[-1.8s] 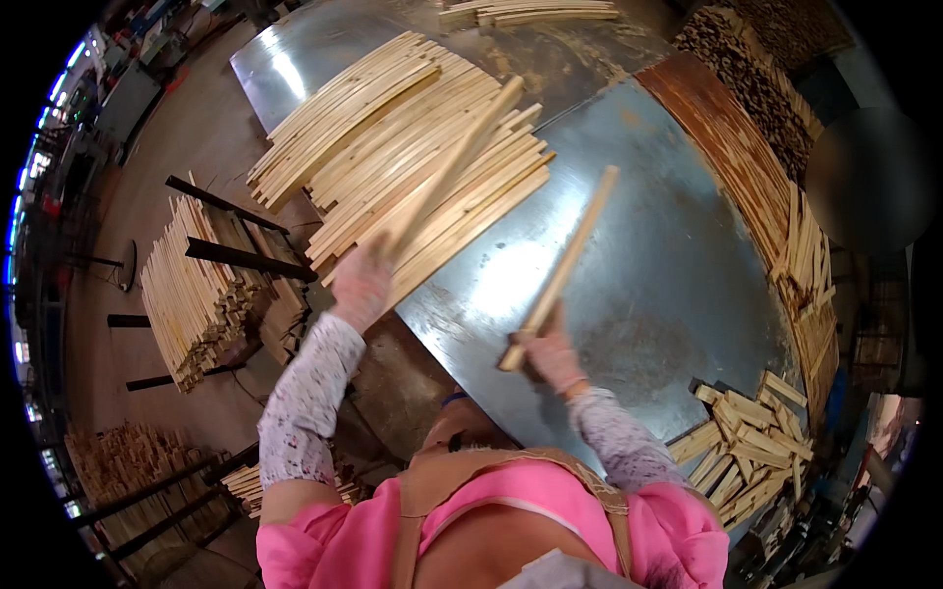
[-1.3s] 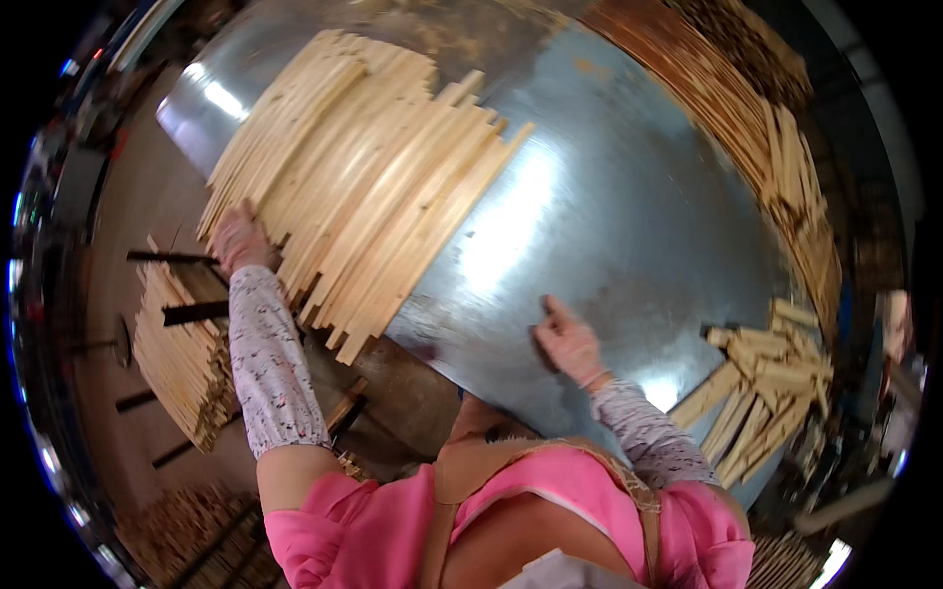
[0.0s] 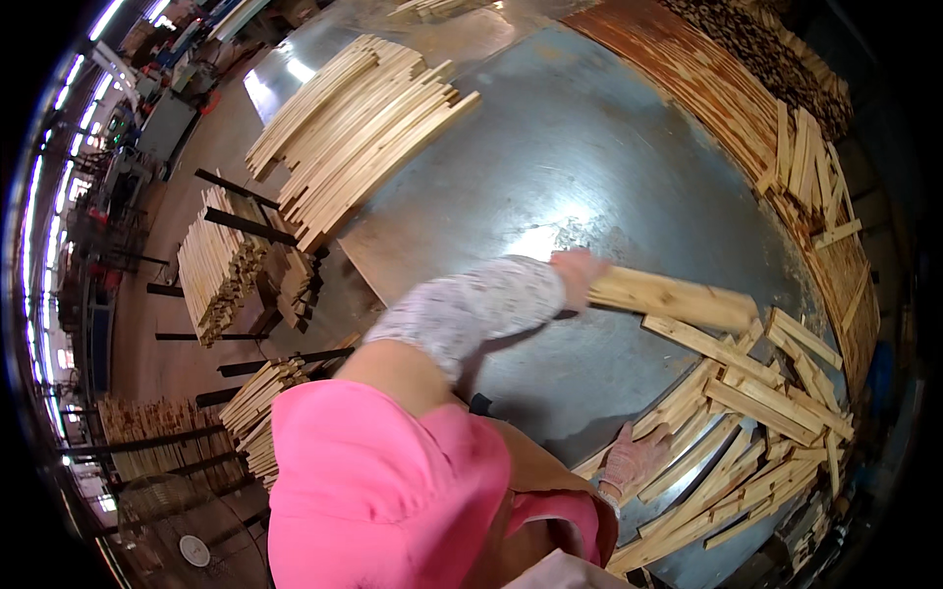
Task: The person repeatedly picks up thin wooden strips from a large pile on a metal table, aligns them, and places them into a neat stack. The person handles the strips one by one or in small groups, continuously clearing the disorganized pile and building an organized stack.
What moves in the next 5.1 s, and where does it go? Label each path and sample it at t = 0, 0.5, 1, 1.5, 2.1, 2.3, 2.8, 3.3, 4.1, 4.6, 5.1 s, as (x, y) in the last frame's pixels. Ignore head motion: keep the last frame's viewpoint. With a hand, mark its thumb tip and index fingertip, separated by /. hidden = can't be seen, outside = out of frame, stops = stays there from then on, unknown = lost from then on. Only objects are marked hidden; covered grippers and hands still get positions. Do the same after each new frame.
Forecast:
knotty wooden strip: (660, 296) (471, 218) (374, 181) hidden hidden hidden hidden hidden hidden hidden hidden
pale wooden strip: (656, 420) (508, 225) (402, 192) hidden hidden hidden hidden hidden hidden hidden hidden
thin wooden strip: (712, 349) (712, 349) (712, 349) (712, 349) (709, 328) (615, 317) (461, 226) (401, 189) hidden hidden hidden
flat wooden strip: hidden hidden hidden (679, 392) (652, 380) (639, 290) (427, 164) (454, 155) (428, 195) hidden hidden
pair of wooden strips: hidden hidden hidden (693, 409) (671, 382) (648, 329) (625, 310) (625, 310) (658, 295) (595, 297) (542, 275)
pale wooden strip: hidden hidden hidden hidden (775, 381) (775, 381) (775, 381) (775, 381) (775, 381) (769, 346) (700, 279)
left hand: (578, 296)/(603, 268) (433, 278)/(455, 270) (359, 252)/(365, 220) (482, 297)/(506, 274) (633, 356)/(632, 353) (567, 315)/(579, 323) (406, 219)/(429, 233) (443, 241)/(455, 236) (586, 362)/(602, 310) (562, 301)/(572, 314) (520, 277)/(552, 295)
right hand: (631, 423)/(669, 422) (489, 254)/(486, 250) (365, 243)/(382, 235) (615, 438)/(641, 450) (618, 419)/(640, 413) (571, 370)/(591, 345) (436, 268)/(457, 257) (440, 246)/(446, 250) (742, 415)/(757, 390) (764, 358)/(774, 337) (695, 263)/(704, 262)

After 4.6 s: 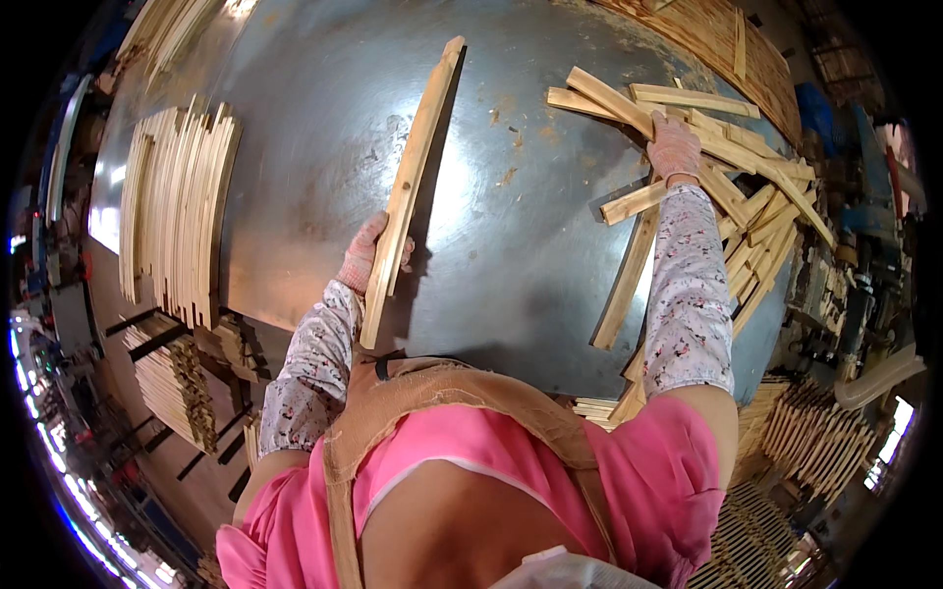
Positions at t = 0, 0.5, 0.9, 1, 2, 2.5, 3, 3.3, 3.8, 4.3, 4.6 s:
pair of wooden strips: (408, 191) (338, 210) (336, 216) (321, 220) (254, 234) (253, 238) hidden hidden hidden hidden hidden
pale wooden strip: (656, 130) (516, 104) (363, 200) (349, 199) (263, 222) (260, 223) hidden hidden hidden hidden hidden
reddish wooden strip: hidden hidden hidden hidden hidden hidden (193, 236) (184, 231) (287, 261) (214, 214) (192, 191)
left hand: (380, 216)/(408, 217) (326, 223)/(366, 217) (313, 222)/(356, 222) (305, 230)/(342, 230) (180, 301)/(180, 304) (184, 303)/(193, 300) (160, 315)/(175, 304) (245, 321)/(256, 318) (195, 303)/(208, 295) (200, 282)/(191, 259) (183, 266)/(173, 252)
right hand: (657, 143)/(657, 118) (497, 94)/(515, 86) (358, 130)/(371, 151) (347, 136)/(366, 153) (244, 219)/(277, 180) (243, 203)/(270, 164) (158, 248)/(175, 241) (154, 262)/(168, 261) (292, 197)/(268, 196) (217, 179)/(208, 174) (194, 152)/(195, 133)

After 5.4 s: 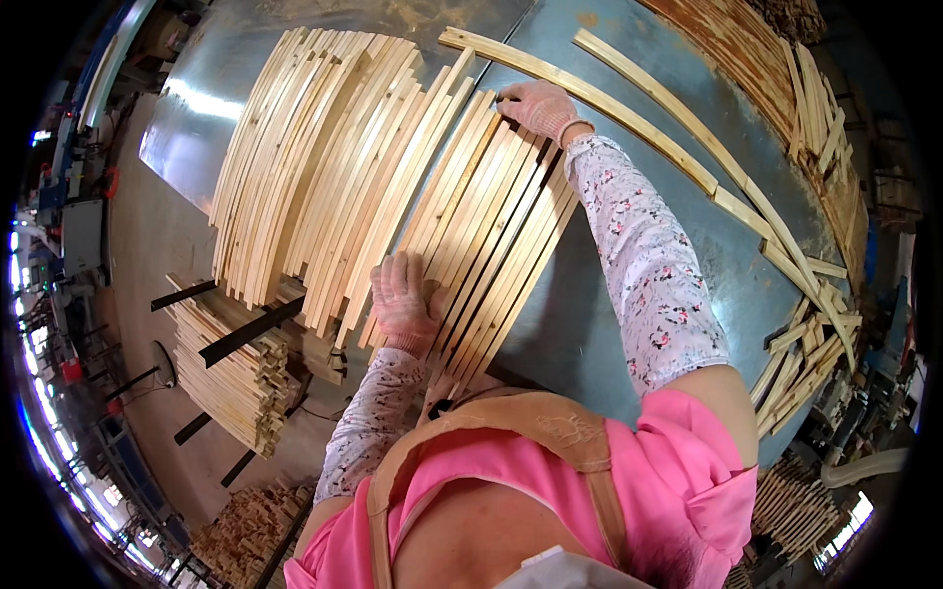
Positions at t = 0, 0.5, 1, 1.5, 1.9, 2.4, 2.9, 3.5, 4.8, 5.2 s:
knotty flat wooden strip: (432, 206) (462, 139) (403, 173) (305, 311) (319, 505) (388, 535) (466, 541) (420, 503) hidden hidden
long wooden strip: (589, 94) (589, 94) (589, 94) (627, 171) (605, 248) (379, 240) (337, 175) (310, 154) (311, 183) (311, 183)
bundle of aligned wooden strips: hidden hidden hidden hidden hidden hidden hidden hidden (451, 213) (451, 241)
left hand: (439, 289)/(418, 255) (448, 200)/(449, 189) (390, 216)/(394, 208) (317, 364)/(314, 350) (335, 504)/(337, 503) (403, 524)/(399, 525) (463, 530)/(466, 525) (423, 498)/(431, 497) (375, 484)/(376, 493) (341, 349)/(318, 347)
right hand: (500, 101)/(502, 96) (451, 254)/(444, 228) (566, 156)/(570, 133) (635, 210)/(649, 178) (584, 243)/(591, 230) (363, 246)/(379, 222) (333, 164)/(341, 166) (294, 158)/(310, 154) (505, 229)/(517, 246) (491, 253)/(523, 230)

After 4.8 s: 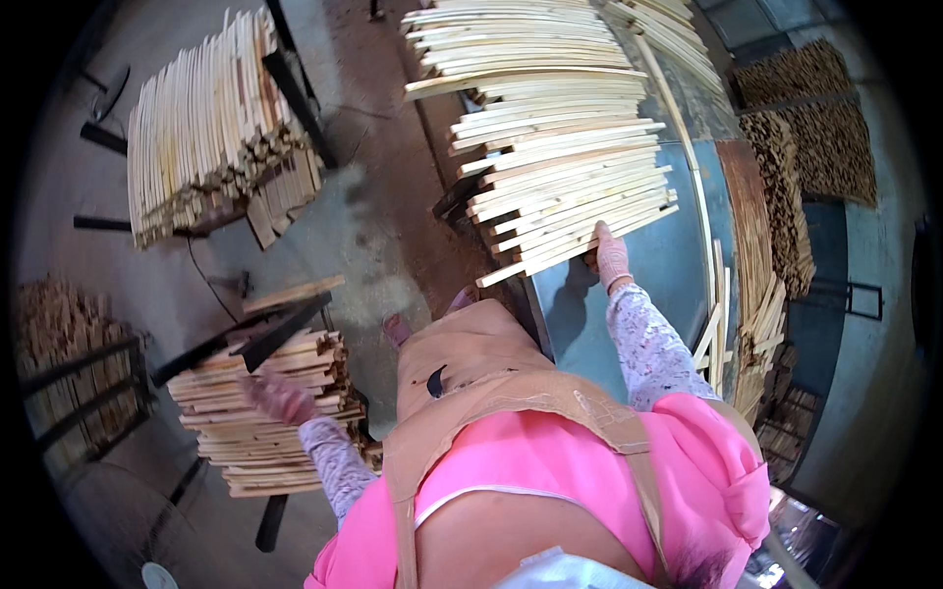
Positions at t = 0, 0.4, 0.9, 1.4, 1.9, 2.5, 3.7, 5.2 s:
bundle of aligned wooden strips: (572, 184) (558, 198) (599, 226) (605, 232) (758, 132) (563, 185) (559, 188) (588, 192)
left hand: (252, 369)/(237, 382) (419, 181)/(387, 163) (506, 252)/(495, 226) (587, 197)/(569, 167) (703, 91)/(701, 58) (525, 106)/(550, 96) (535, 176)/(546, 142) (532, 97)/(532, 72)
right hand: (598, 223)/(592, 240) (584, 227)/(594, 237) (638, 258)/(646, 255) (646, 250)/(655, 242) (762, 204)/(773, 203) (584, 264)/(609, 257) (636, 132)/(639, 132) (641, 122)/(650, 112)

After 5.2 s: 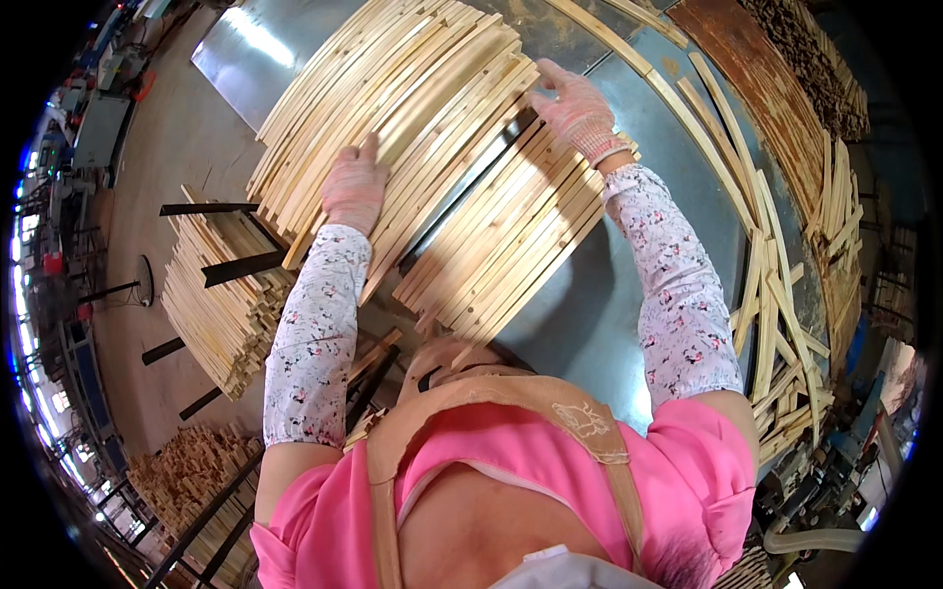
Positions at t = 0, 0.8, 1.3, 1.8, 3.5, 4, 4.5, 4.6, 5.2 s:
bundle of aligned wooden strips: (508, 236) (508, 236) (508, 236) (508, 236) (515, 228) (492, 194) (481, 183) stops
thin wooden strip: hidden (487, 160) (420, 136) (413, 118) hidden hidden hidden hidden hidden
short wooden strip: hidden hidden hidden hidden hidden (523, 237) (553, 215) (595, 212) hidden
left hand: (391, 167)/(376, 138) (479, 138)/(459, 95) (371, 168)/(360, 158) (410, 191)/(404, 164) (401, 228)/(414, 205) (480, 264)/(466, 222) (557, 169)/(536, 142) (521, 170)/(509, 121) (366, 211)/(351, 176)
right hand: (523, 99)/(538, 66) (469, 71)/(476, 68) (519, 77)/(527, 56) (527, 48)/(532, 36) (540, 269)/(573, 241) (585, 132)/(595, 112) (523, 134)/(531, 109) (516, 154)/(513, 128) (535, 236)/(547, 211)

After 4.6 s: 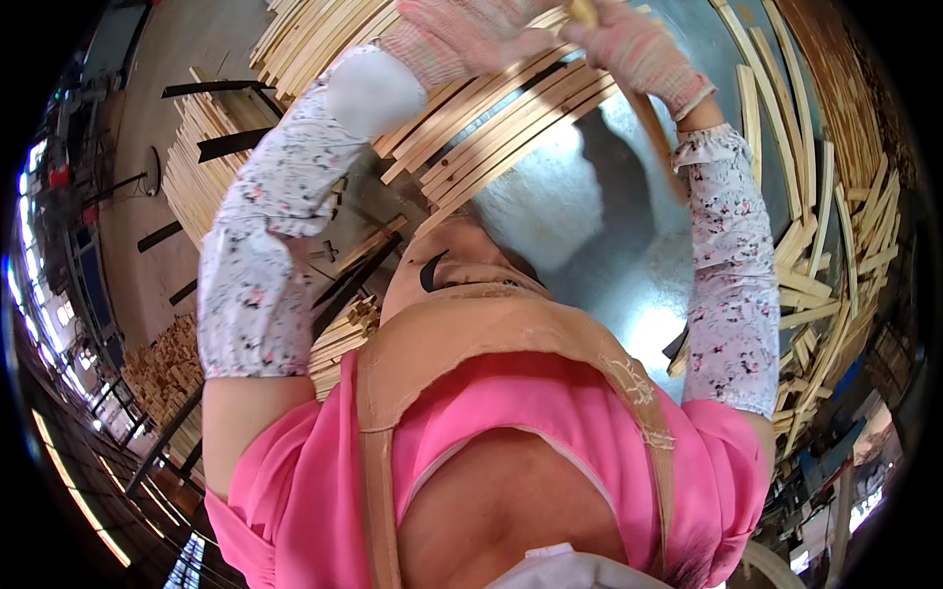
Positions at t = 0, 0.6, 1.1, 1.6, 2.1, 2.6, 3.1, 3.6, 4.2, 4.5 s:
short wooden strip: (641, 110) hidden hidden (653, 162) (653, 162) (653, 162) (653, 162) hidden hidden hidden
pair of long wooden strips: hidden outside outside outside hidden (686, 192) (629, 174) (537, 125) (587, 118) (587, 118)
small bunch of wooden strips: hidden (779, 110) (763, 93) (794, 89) (803, 100) (715, 211) (663, 219) (574, 152) (597, 126) (597, 126)
flat wooden strip: hidden (711, 263) (711, 263) (711, 263) (711, 263) (711, 263) (711, 263) (711, 263) (697, 218) (639, 220)
left hand: (562, 37)/outside (380, 76)/(369, 39) outside outside unknown
right hand: (559, 24)/(560, 2) (566, 130)/(584, 110) (775, 190)/(791, 175) (803, 171)/(817, 163) (802, 177)/(808, 171) (671, 222)/(668, 207) (602, 234)/(633, 233) (510, 190)/(574, 183) (672, 306)/(689, 298) (710, 317)/(747, 315)

